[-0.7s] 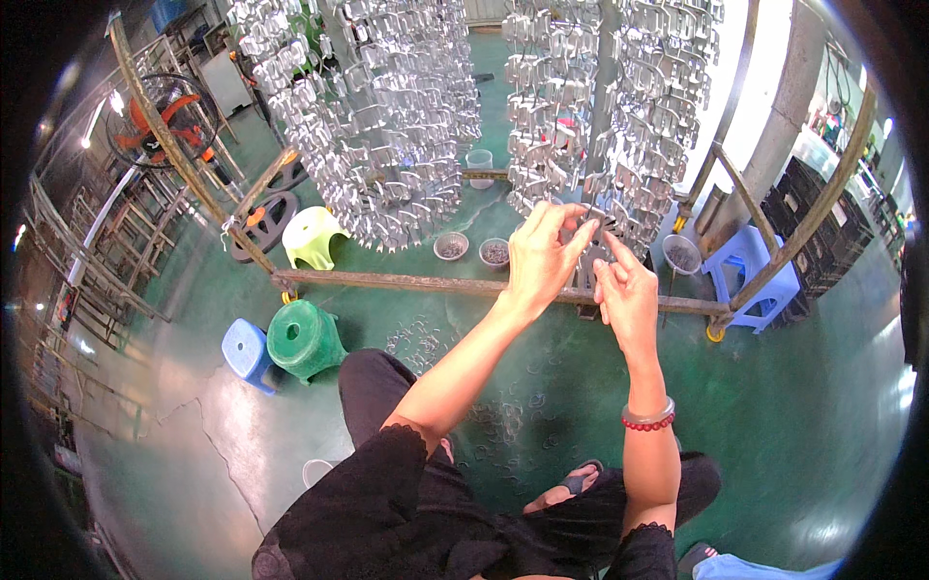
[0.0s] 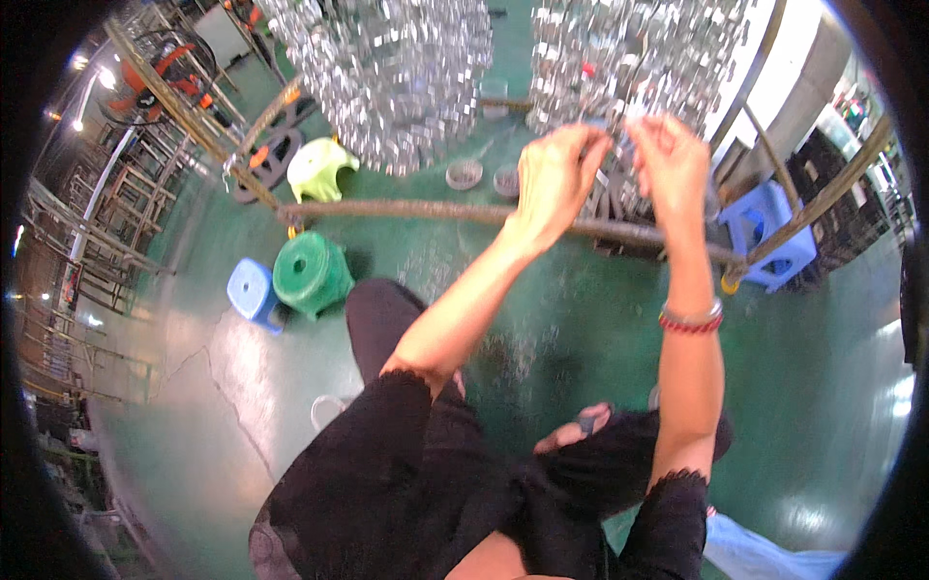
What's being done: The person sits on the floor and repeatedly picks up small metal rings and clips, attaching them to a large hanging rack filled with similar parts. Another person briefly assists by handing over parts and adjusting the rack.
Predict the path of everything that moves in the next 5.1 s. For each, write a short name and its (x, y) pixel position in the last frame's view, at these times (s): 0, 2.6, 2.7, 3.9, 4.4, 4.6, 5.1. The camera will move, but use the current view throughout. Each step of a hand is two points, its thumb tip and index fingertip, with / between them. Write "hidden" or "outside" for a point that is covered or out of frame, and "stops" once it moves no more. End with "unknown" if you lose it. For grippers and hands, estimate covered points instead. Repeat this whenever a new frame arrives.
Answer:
small thin ring: hidden (513, 416) (514, 415) (635, 229) (602, 164) (594, 150) (609, 142)
left hand: (603, 145)/(596, 134) (524, 436)/(522, 432) (524, 436)/(523, 432) (624, 229)/(622, 217) (586, 164)/(583, 154) (578, 145)/(575, 139) (598, 149)/(600, 145)
right hand: (627, 124)/(631, 124) (722, 297)/(726, 288) (721, 296)/(725, 288) (637, 245)/(641, 237) (633, 141)/(610, 133) (636, 123)/(619, 129) (628, 139)/(624, 141)

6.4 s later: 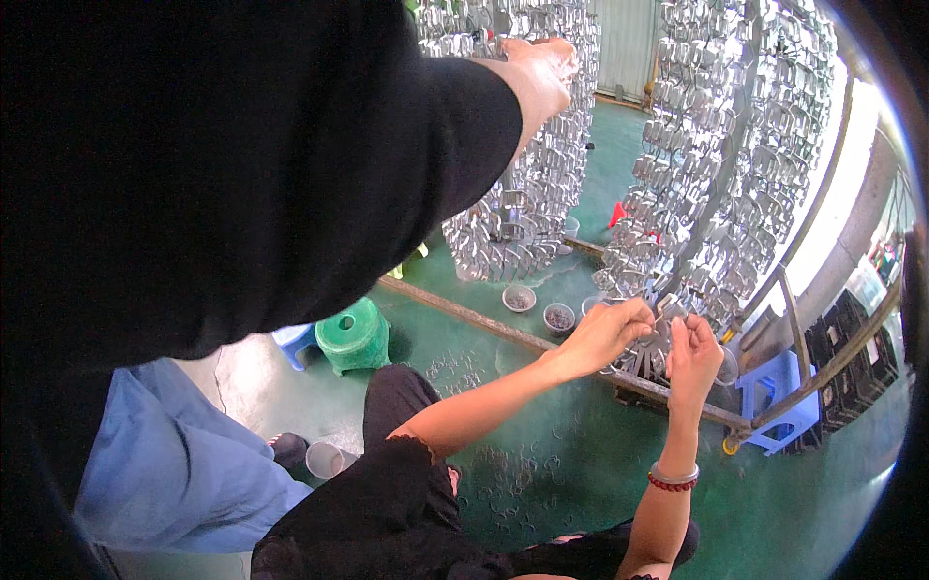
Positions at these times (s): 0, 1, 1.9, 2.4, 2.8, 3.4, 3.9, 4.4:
hanging rack of silver metal parts: (530, 159) (530, 159) (511, 52) (516, 54) (521, 72) (515, 120) (509, 172) (506, 172)
left hand: (649, 329)/(647, 319) (450, 257)/(445, 250) (501, 59)/(498, 57) (531, 68)/(514, 65) (523, 92)/(507, 77) (518, 79)/(503, 66) (531, 79)/(506, 80) (526, 89)/(514, 86)
right hand: (678, 320)/(675, 325) (586, 165)/(588, 155) (529, 120)/(538, 122) (543, 120)/(549, 121) (541, 117)/(552, 121) (534, 111)/(547, 111) stops

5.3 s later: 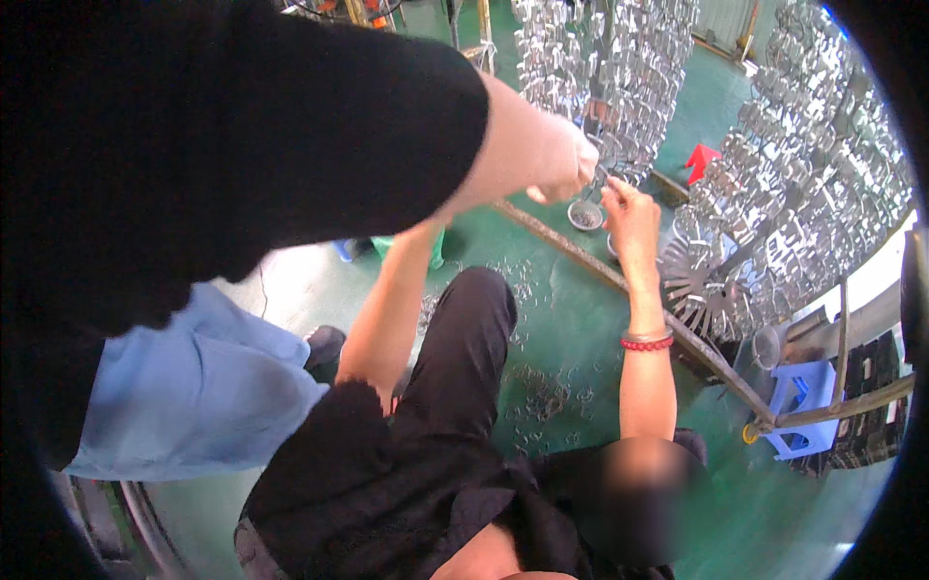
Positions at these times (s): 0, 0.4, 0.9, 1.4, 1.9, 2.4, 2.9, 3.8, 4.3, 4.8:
hanging rack of silver metal parts: (602, 72) (584, 51) (581, 36) (564, 86) (563, 81) outside stops
small silver metal clip: hidden hidden hidden (584, 191) (596, 184) (583, 211) (577, 217) (567, 197) (572, 186) (597, 185)
left hand: (525, 183)/(517, 166) (526, 171)/(551, 185) (554, 187)/(558, 189) (570, 194)/(574, 194) (569, 190)/(572, 190) (572, 214)/(584, 223) (571, 240)/(573, 237) (563, 217)/(561, 211) (564, 205)/(565, 196) (553, 204)/(550, 193)
right hand: (601, 193)/(605, 184) (569, 174)/(580, 179) (574, 173)/(582, 181) (588, 186)/(594, 199) (593, 194)/(600, 207) (586, 209)/(589, 216) (582, 222)/(578, 222) (567, 195)/(577, 197) (574, 184)/(590, 194) (593, 186)/(605, 194)

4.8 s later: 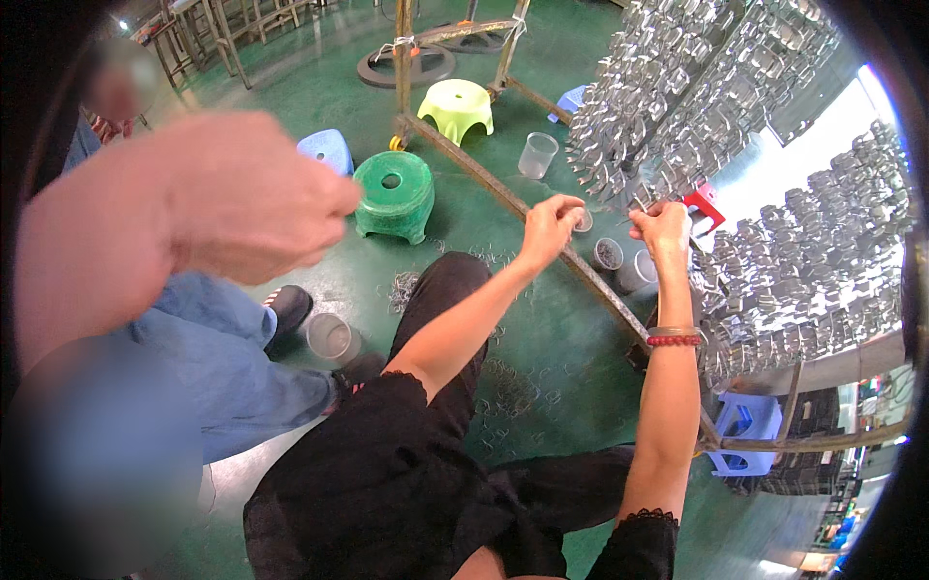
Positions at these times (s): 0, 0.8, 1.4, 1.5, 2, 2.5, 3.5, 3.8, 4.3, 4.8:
hanging rack of silver metal parts: (690, 87) (677, 117) (676, 133) (678, 133) (691, 114) (725, 77) (718, 40) (711, 21) (711, 13) (730, 11)
small silver metal clip: (636, 212) (618, 206) (622, 213) (624, 215) (623, 221) hidden hidden hidden hidden hidden
left hand: (587, 217)/(584, 204) (606, 198)/(606, 206) (612, 209)/(614, 212) (613, 210)/(615, 213) (611, 216)/(612, 219) (614, 218)/(615, 222) (599, 200)/(598, 203) (590, 195)/(592, 196) (586, 190)/(588, 191) (596, 198)/(599, 198)
right hand: (633, 212)/(641, 222) (627, 209)/(638, 215) (632, 214)/(639, 220) (632, 213)/(638, 221) (639, 212)/(641, 227) (656, 181)/(659, 192) (689, 137)/(696, 129) (679, 122)/(684, 113) unknown

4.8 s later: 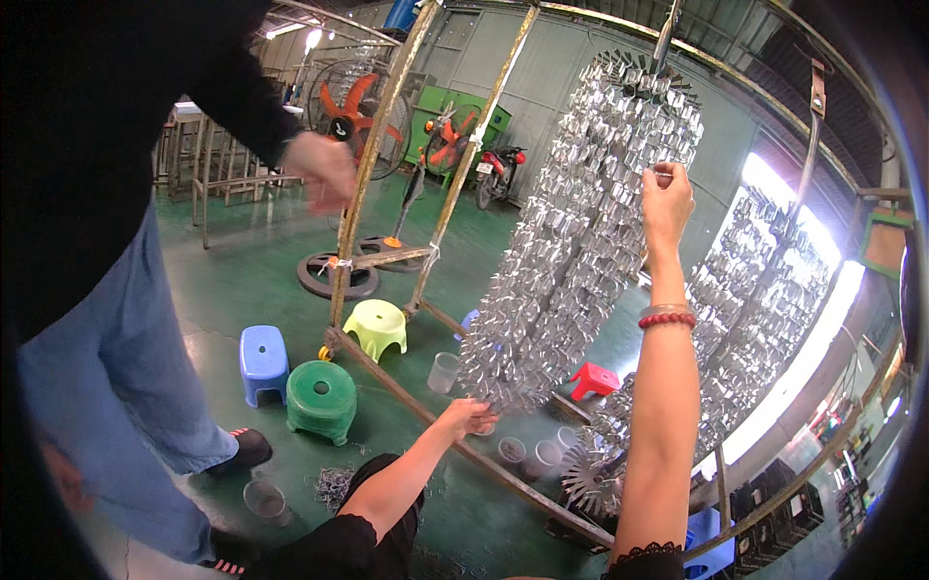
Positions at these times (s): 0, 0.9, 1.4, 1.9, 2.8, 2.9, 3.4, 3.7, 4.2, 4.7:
hanging rack of silver metal parts: (581, 232) (572, 261) (582, 235) (560, 235) (575, 237) (572, 234) (582, 231) (579, 231) (553, 243) (531, 264)
left hand: (487, 404)/(490, 404) (492, 408)/(495, 410) (487, 406)/(488, 403) (467, 395)/(473, 385) (455, 385)/(459, 383) (458, 388)/(465, 385) (464, 393)/(472, 389) (459, 391)/(466, 388) (437, 376)/(441, 375) (426, 363)/(437, 366)
right hand: (641, 171)/(652, 171) (631, 168)/(647, 174) (569, 300)/(574, 300) (514, 567)/(510, 550) (574, 268)/(584, 282) (573, 253)/(585, 266) (584, 250)/(584, 259) (579, 259)/(586, 279) (509, 505)/(522, 508) (515, 568)/(524, 562)

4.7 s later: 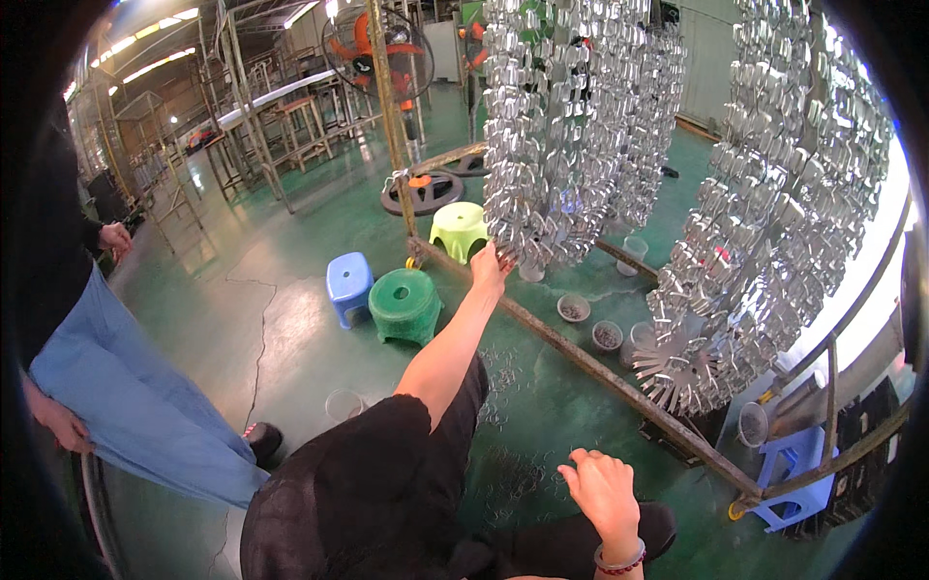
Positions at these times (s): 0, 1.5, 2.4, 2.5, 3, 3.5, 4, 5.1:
hanging rack of silver metal parts: (573, 116) (587, 84) (622, 92) (624, 88) (615, 87) (627, 109) (598, 133) (583, 147)
left hand: (488, 242)/(501, 244) (500, 239)/(504, 240) (519, 244)/(527, 247) (524, 245)/(532, 248) (522, 253)/(533, 254) (530, 269)/(539, 267) (533, 272)/(540, 270) (539, 277)/(547, 271)
right hand: (564, 472)/(578, 465) (561, 501)/(575, 493) (542, 481)/(556, 464) (552, 463)/(564, 445) (601, 95)/(606, 107) (605, 145)/(614, 151) (560, 360)/(567, 352) (594, 190)/(605, 176)

